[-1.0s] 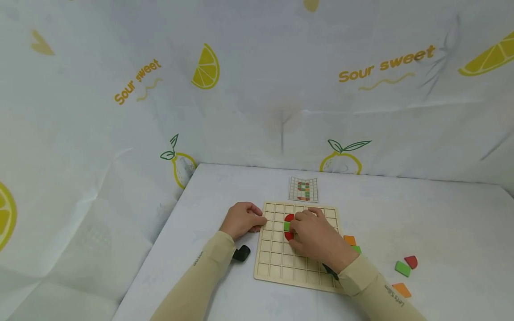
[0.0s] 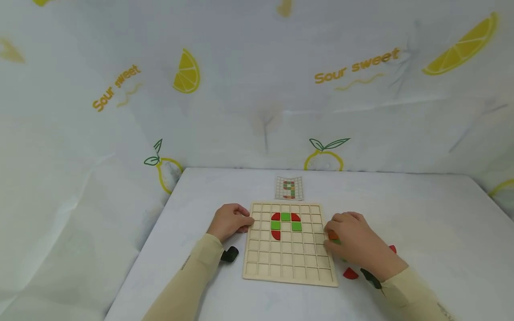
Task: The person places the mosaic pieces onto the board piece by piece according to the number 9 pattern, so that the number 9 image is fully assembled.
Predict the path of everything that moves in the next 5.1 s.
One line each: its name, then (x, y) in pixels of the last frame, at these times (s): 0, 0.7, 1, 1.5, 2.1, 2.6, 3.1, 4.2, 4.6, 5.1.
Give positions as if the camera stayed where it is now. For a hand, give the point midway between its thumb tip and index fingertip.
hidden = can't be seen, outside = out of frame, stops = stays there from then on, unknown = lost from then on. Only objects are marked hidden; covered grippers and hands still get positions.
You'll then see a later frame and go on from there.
green square tile: hidden (384, 256) (384, 256) (363, 245) (318, 231) (293, 230) (287, 233) stops
right hand: (333, 241) (391, 262) (392, 265) (371, 253) (324, 237) (302, 233) (295, 237) stops

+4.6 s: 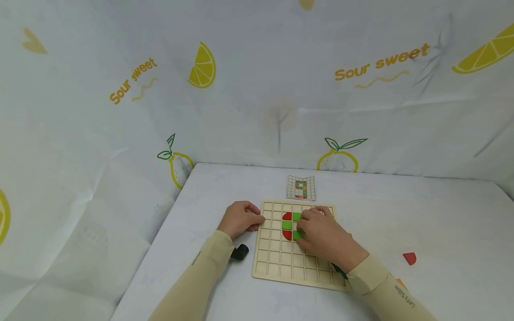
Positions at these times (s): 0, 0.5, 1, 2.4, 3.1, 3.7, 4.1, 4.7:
orange square tile: (400, 283) (400, 283) (400, 283) (400, 283) (400, 283) (393, 285) (388, 275) (358, 244)
right hand: (308, 237) (307, 238) (308, 239) (415, 265) (410, 282) (400, 291) (396, 285) (366, 250)

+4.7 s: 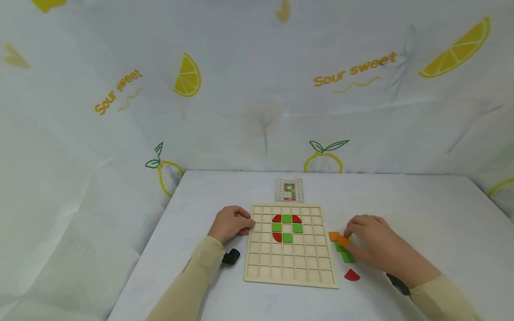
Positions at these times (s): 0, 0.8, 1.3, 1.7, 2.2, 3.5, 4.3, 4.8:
orange square tile: (344, 242) (303, 235) (299, 237) stops
right hand: (352, 248) (312, 240) (308, 242) (307, 242) (307, 242) (333, 243) (356, 262) (362, 264)

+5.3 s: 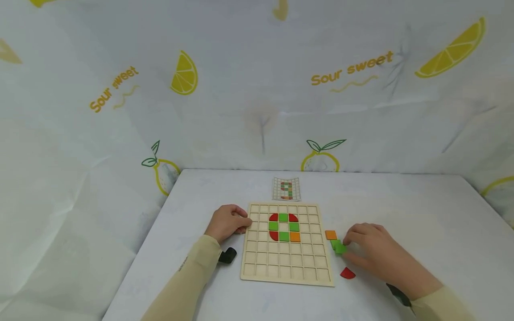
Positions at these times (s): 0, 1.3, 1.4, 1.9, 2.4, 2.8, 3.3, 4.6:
green square tile: (341, 249) (296, 246) stops
right hand: (350, 257) (306, 250) (306, 250) (306, 250) (306, 249) (306, 250) (305, 251) (348, 251)

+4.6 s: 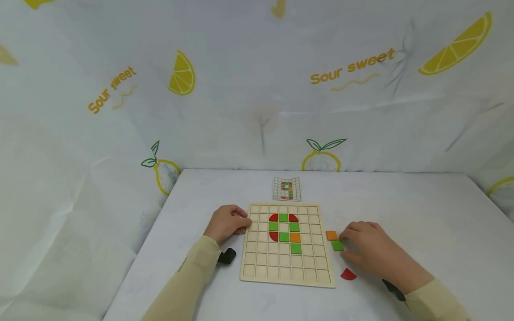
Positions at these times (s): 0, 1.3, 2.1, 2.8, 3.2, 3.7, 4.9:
green square tile: (338, 245) (330, 247) (299, 256) (297, 259) stops
right hand: (348, 252) (339, 253) (309, 259) (308, 263) (308, 264) (308, 264) (331, 263)

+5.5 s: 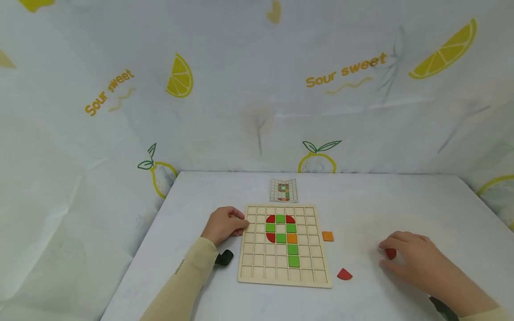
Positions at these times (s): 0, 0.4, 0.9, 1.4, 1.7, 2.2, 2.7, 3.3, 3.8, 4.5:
red quarter-circle tile: (391, 253) (390, 253) (390, 252) (387, 252) (376, 251) (346, 248) (319, 254) (302, 264) (295, 270) (293, 271)
right hand: (387, 260) (399, 259) (398, 257) (393, 258) (381, 257) (352, 256) (324, 262) (309, 269) (302, 276) (301, 276)

